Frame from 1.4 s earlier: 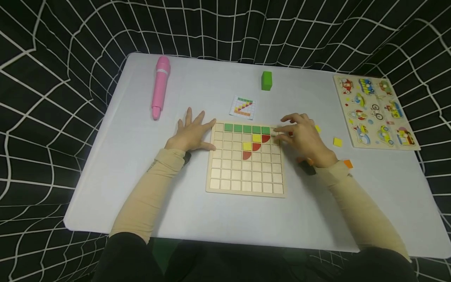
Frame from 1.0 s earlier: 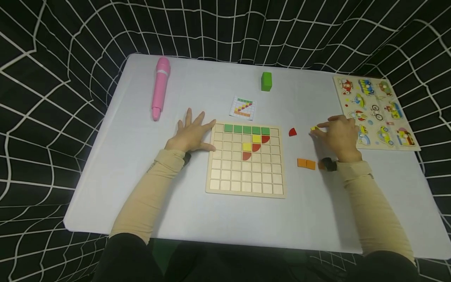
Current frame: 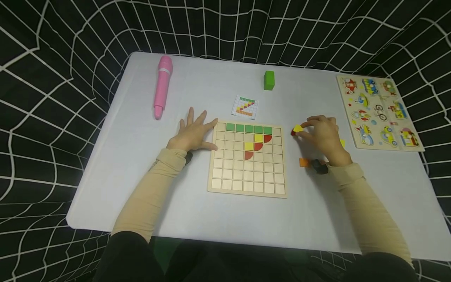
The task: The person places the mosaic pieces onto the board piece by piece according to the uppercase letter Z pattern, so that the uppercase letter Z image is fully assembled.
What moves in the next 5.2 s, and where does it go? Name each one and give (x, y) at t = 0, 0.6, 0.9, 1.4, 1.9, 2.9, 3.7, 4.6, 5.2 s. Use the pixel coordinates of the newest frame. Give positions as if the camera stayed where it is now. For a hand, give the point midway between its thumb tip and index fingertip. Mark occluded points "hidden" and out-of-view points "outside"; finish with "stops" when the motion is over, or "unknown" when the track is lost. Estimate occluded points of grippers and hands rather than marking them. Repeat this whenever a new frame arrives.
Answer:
yellow square tile: (297, 128) (259, 144) (244, 150) (239, 154) stops
red quarter-circle tile: (293, 133) (293, 133) (293, 133) (293, 133) (293, 133) (294, 131) (293, 129) (251, 151) (238, 164)
right hand: (304, 131) (266, 147) (251, 153) (244, 157) (270, 139) (300, 133) (300, 127) (258, 151) (241, 164)

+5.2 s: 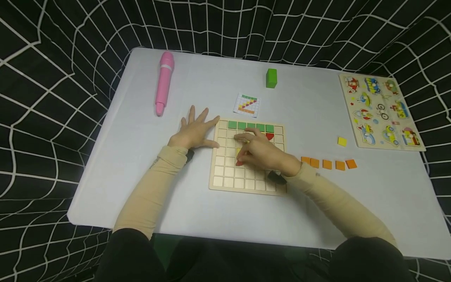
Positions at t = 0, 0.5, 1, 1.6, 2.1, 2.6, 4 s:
yellow square tile: (342, 141) (342, 141) (342, 141) (342, 141) (342, 140) (329, 137) (230, 160)
right hand: (243, 162) (243, 161) (275, 142) (333, 139) (349, 143) (336, 139) (236, 163)

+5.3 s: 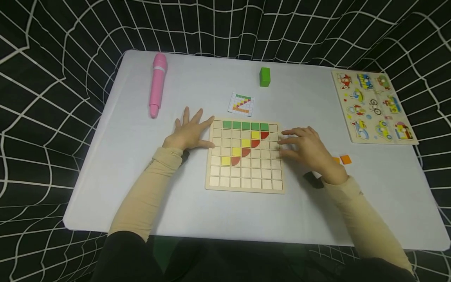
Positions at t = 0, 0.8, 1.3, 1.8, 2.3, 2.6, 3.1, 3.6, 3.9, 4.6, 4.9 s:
orange square tile: hidden (301, 159) (265, 153) (230, 164) (216, 172) stops
orange square tile: (310, 160) (310, 160) (310, 160) (310, 160) (310, 160) (310, 160) (310, 160) (311, 162) (311, 162) (233, 172) (227, 173)
right hand: (284, 150) (306, 160) (272, 155) (234, 166) (221, 174) (220, 173) (262, 155) (315, 161) (314, 162) (236, 174) (230, 175)

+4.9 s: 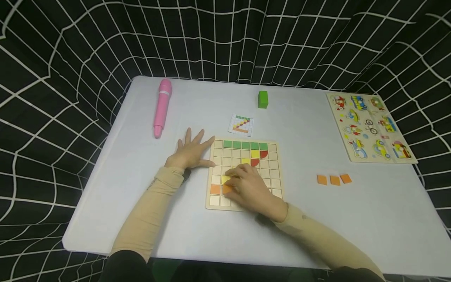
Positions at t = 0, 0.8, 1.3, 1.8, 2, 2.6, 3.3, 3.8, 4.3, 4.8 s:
orange square tile: (322, 179) (322, 179) (322, 180) (322, 180) (320, 177) (263, 182) (236, 190) stops
right hand: (230, 191) (259, 172) (321, 172) (328, 182) (325, 178) (268, 183) (240, 192) (250, 183) (306, 173) (339, 180)

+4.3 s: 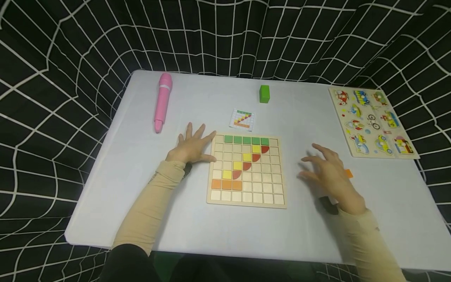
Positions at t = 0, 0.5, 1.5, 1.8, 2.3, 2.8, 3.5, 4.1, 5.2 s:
orange square tile: (337, 175) (337, 175) (269, 175) (251, 183) (247, 186) stops
orange square tile: (349, 173) (349, 173) (349, 173) (349, 173) (349, 173) (349, 173) (349, 173) (346, 173) (264, 180)
right hand: (307, 169) (341, 176) (275, 177) (257, 184) (252, 187) (257, 181) (340, 170) (353, 174) (270, 182)

